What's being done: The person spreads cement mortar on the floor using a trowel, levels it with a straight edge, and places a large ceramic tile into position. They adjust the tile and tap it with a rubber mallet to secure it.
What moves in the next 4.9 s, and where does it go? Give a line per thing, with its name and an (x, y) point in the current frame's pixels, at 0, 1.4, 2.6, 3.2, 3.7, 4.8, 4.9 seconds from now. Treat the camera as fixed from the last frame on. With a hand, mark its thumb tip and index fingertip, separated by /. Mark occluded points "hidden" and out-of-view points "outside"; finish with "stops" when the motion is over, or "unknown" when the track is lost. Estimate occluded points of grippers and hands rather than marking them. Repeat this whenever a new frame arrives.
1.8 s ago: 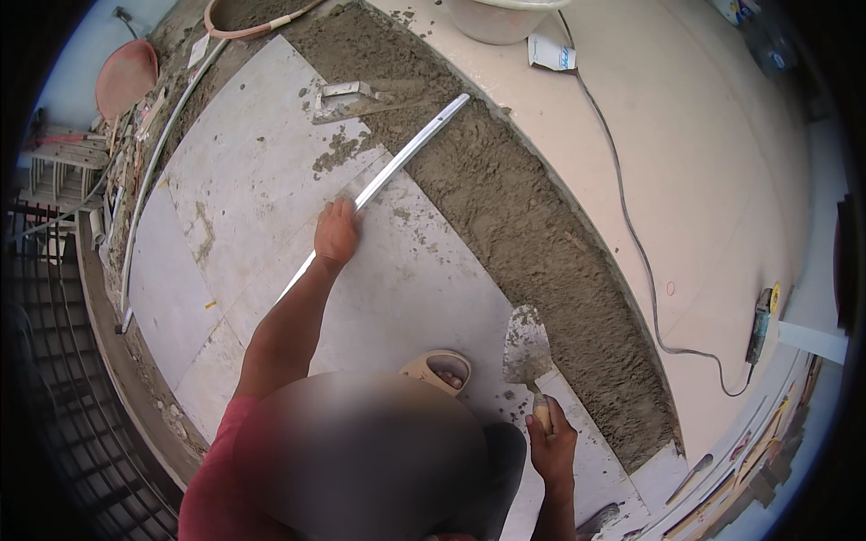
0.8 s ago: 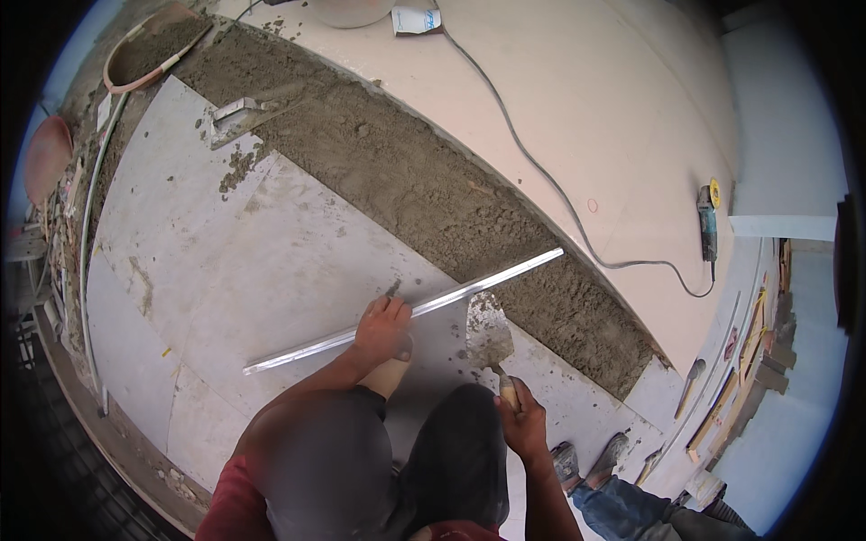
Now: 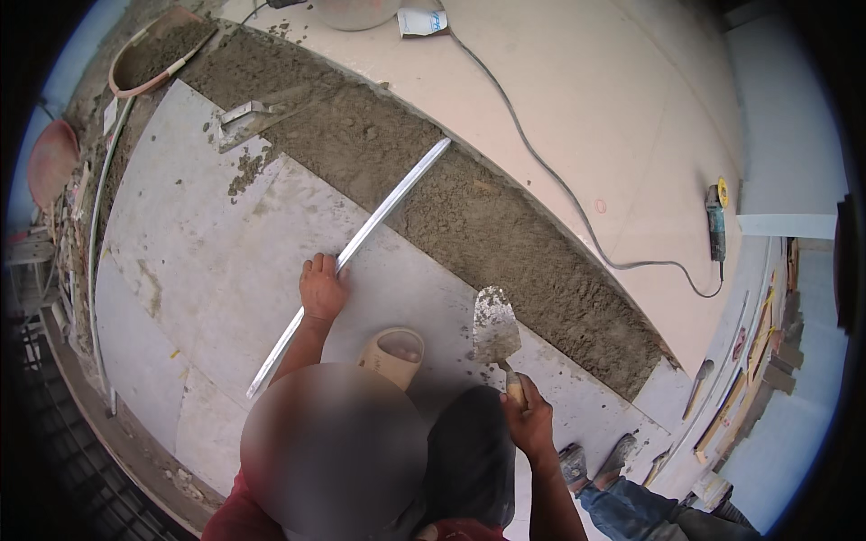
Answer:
aluminium straight edge: (342, 260) (197, 238) (224, 251) (236, 249) (249, 244) (519, 326) (529, 320)
wooden-handled trowel: (498, 345) (303, 78) (350, 139) (425, 225) (392, 137) (511, 342) (516, 346)
left hand: (343, 270)/(332, 265) (267, 279)/(258, 284) (257, 270)/(249, 275) (257, 275)/(248, 277) (261, 277)/(253, 281) (424, 326)/(417, 316) (422, 319)/(414, 310)
right hand: (504, 396)/(516, 375) (296, 74)/(305, 80) (366, 132)/(375, 136) (456, 251)/(452, 226) (400, 161)/(407, 142) (506, 395)/(515, 382) (508, 396)/(518, 382)

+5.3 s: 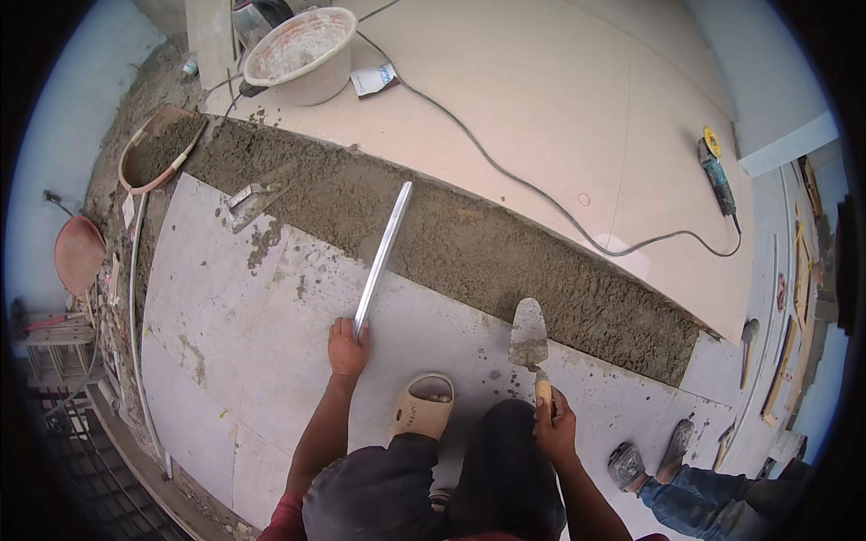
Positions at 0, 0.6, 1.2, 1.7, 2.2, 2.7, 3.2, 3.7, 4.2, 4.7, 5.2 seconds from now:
aluminium straight edge: (369, 289) (278, 249) (293, 231) (296, 221) (300, 207) stops
wooden-handled trowel: (532, 352) (536, 350) (565, 503) (531, 498) stops
long grey ceramic tile: hidden hidden hidden hidden hidden (762, 436) (759, 464) (731, 442) (653, 430) (674, 415) (688, 383)
left hand: (360, 326)/(349, 329) (279, 287)/(270, 291) (285, 284)/(277, 292) (341, 235)/(327, 236) (398, 271)/(383, 260) (626, 457)/(612, 451) (614, 450)/(603, 448) (592, 395)/(573, 388) (516, 339)/(497, 324) (512, 299)/(495, 288) (544, 263)/(526, 252)
right hand: (538, 399)/(541, 387) (549, 398)/(555, 387) (532, 519)/(532, 527) outside outside/(656, 538) outside/(716, 537) (729, 522)/(719, 514) (722, 495)/(695, 499) (632, 424)/(607, 442) (608, 383)/(585, 404) (628, 350)/(606, 370)

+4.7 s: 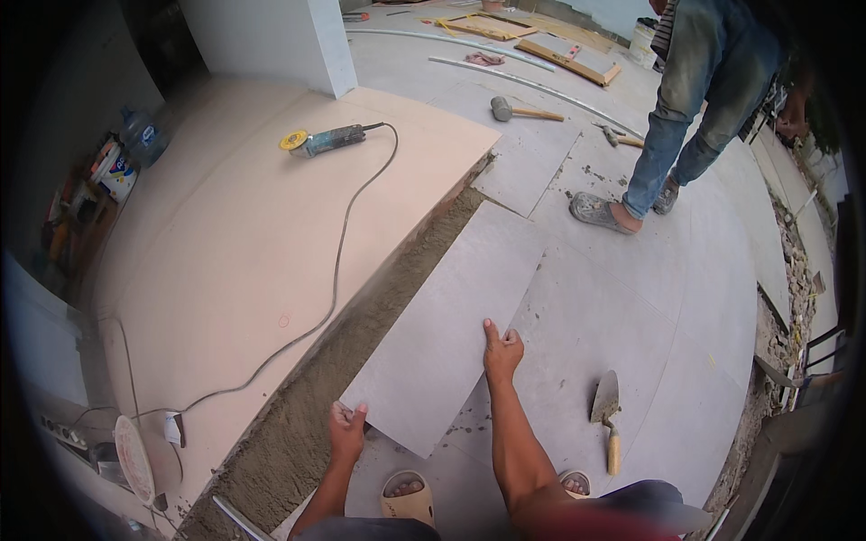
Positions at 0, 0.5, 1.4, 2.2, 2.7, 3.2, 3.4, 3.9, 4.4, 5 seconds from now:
long grey ceramic tile: (449, 325) (444, 281) (434, 290) (422, 296) (420, 284) (448, 271) (453, 268) (444, 264) (448, 279) (456, 287)
left hand: (363, 404)/(350, 415) (345, 363)/(331, 374) (335, 356)/(328, 365) (332, 353)/(333, 365) (381, 370)/(368, 369) (468, 301)/(438, 261) (467, 307)/(421, 264) (472, 311)/(415, 270) (475, 313)/(418, 273) (441, 249)/(419, 227)
right hand: (489, 319)/(505, 348) (465, 287)/(480, 314) (452, 297)/(471, 314) (462, 295)/(482, 312) (591, 377)/(611, 367) (627, 394)/(636, 404) (562, 321)/(568, 322) (472, 228)/(470, 213) (475, 227)/(472, 214) (640, 394)/(648, 399)

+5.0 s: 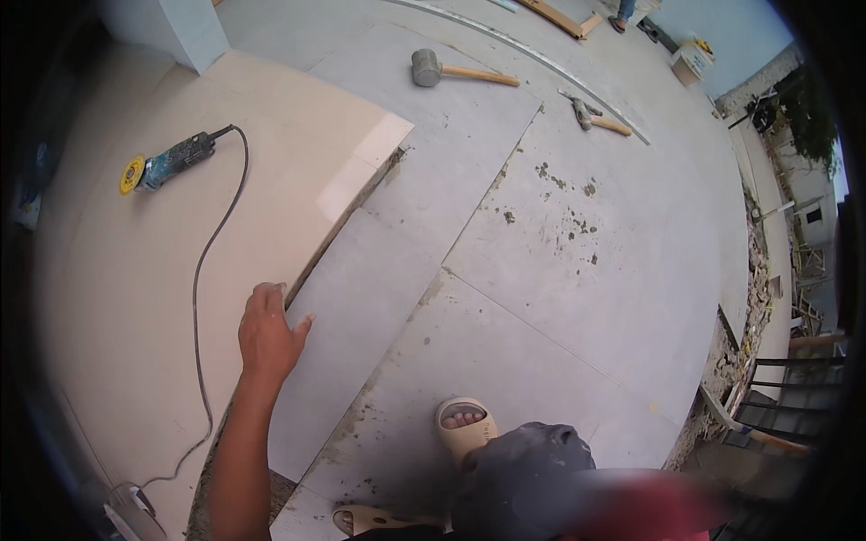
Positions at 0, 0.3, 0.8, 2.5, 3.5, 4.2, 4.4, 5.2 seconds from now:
wooden-handled trowel: hidden hidden (580, 353) hidden (540, 211) stops
long grey ceramic tile: (349, 331) (349, 331) (349, 331) (337, 343) (337, 333) (337, 343) (348, 358) (391, 378)
left hand: (312, 326)/(281, 291) (262, 356)/(236, 321) (252, 343)/(235, 316) (310, 373)/(286, 357) (250, 429)/(260, 450) (245, 443)/(258, 451) (254, 477)/(258, 474) (355, 485)/(269, 430)
right hand: (561, 449)/(569, 451) (554, 434)/(561, 440) (578, 378)/(587, 384) (424, 236)/(415, 229) (388, 208)/(402, 208) (384, 214)/(405, 209) (417, 223)/(435, 216) (490, 271)/(485, 261)

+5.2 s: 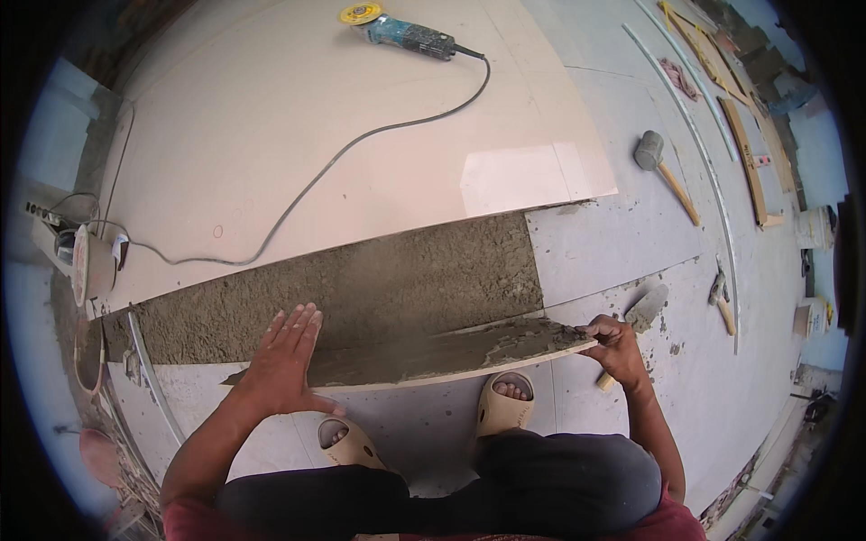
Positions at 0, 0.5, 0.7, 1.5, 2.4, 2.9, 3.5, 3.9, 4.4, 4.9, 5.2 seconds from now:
wooden-handled trowel: (637, 321) (637, 321) (629, 321) (486, 250) (484, 241) (471, 260) (506, 238) (491, 243) (460, 319) (474, 239) (470, 235)
long grey ceramic tile: (426, 357) (440, 351) (432, 359) (404, 371) (409, 371) (409, 371) (412, 366) (411, 374) (410, 384) (405, 371) (404, 371)
left hand: (329, 414)/(301, 316) (311, 407)/(290, 313) (313, 413)/(287, 318) (349, 413)/(311, 339) (351, 415)/(313, 344) (344, 417)/(306, 344) (342, 410)/(306, 336) unknown
right hand: (574, 350)/(578, 340) (642, 324)/(645, 319) (622, 335)/(629, 348) (533, 280)/(535, 260) (508, 269)/(527, 251) (511, 290)/(532, 266) (531, 270)/(551, 252) (525, 272)/(545, 253) (501, 295)/(518, 269) (496, 278)/(521, 263) (503, 279)/(522, 259)

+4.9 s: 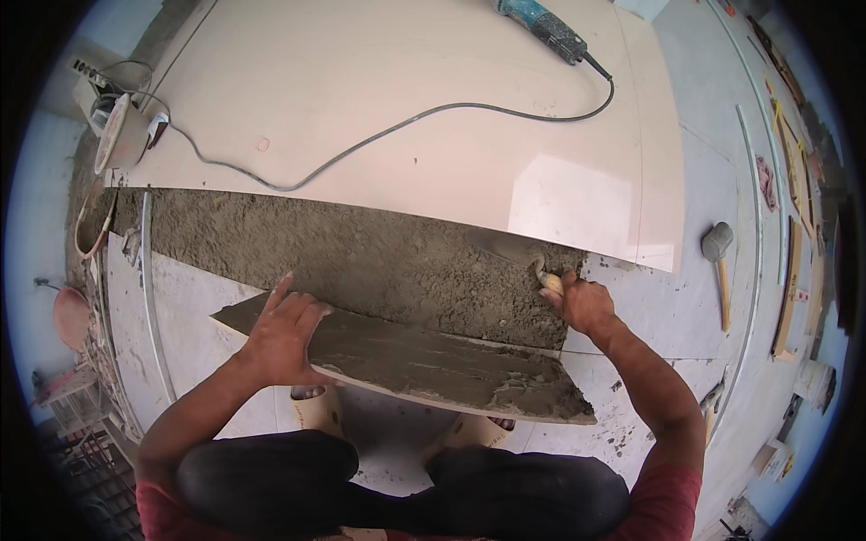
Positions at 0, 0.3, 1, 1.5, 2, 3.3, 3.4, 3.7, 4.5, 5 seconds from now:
wooden-handled trowel: (525, 257) (524, 252) (525, 259) (435, 254) (412, 359) (419, 244) (428, 241) (376, 277) (391, 231) (321, 242)
long grey ceramic tile: (406, 362) (405, 361) (394, 363) (395, 366) (462, 389) (392, 362) (394, 360) (390, 362) (375, 359) (358, 358)
left hand: (332, 384)/(321, 310) (334, 381)/(321, 309) (336, 385)/(320, 321) (336, 384)/(320, 324) (332, 382)/(317, 324) (339, 382)/(324, 321) (337, 384)/(322, 323) (339, 385)/(325, 327) (350, 383)/(331, 328) (350, 389)/(333, 331)
right hand: (529, 305)/(558, 300) (537, 309)/(562, 298) (543, 307)/(568, 298) (470, 307)/(497, 295) (467, 312)/(492, 292) (451, 303)/(473, 283) (452, 296)/(476, 285) (430, 296)/(455, 285) (399, 291)/(427, 279) (360, 294)/(388, 282)

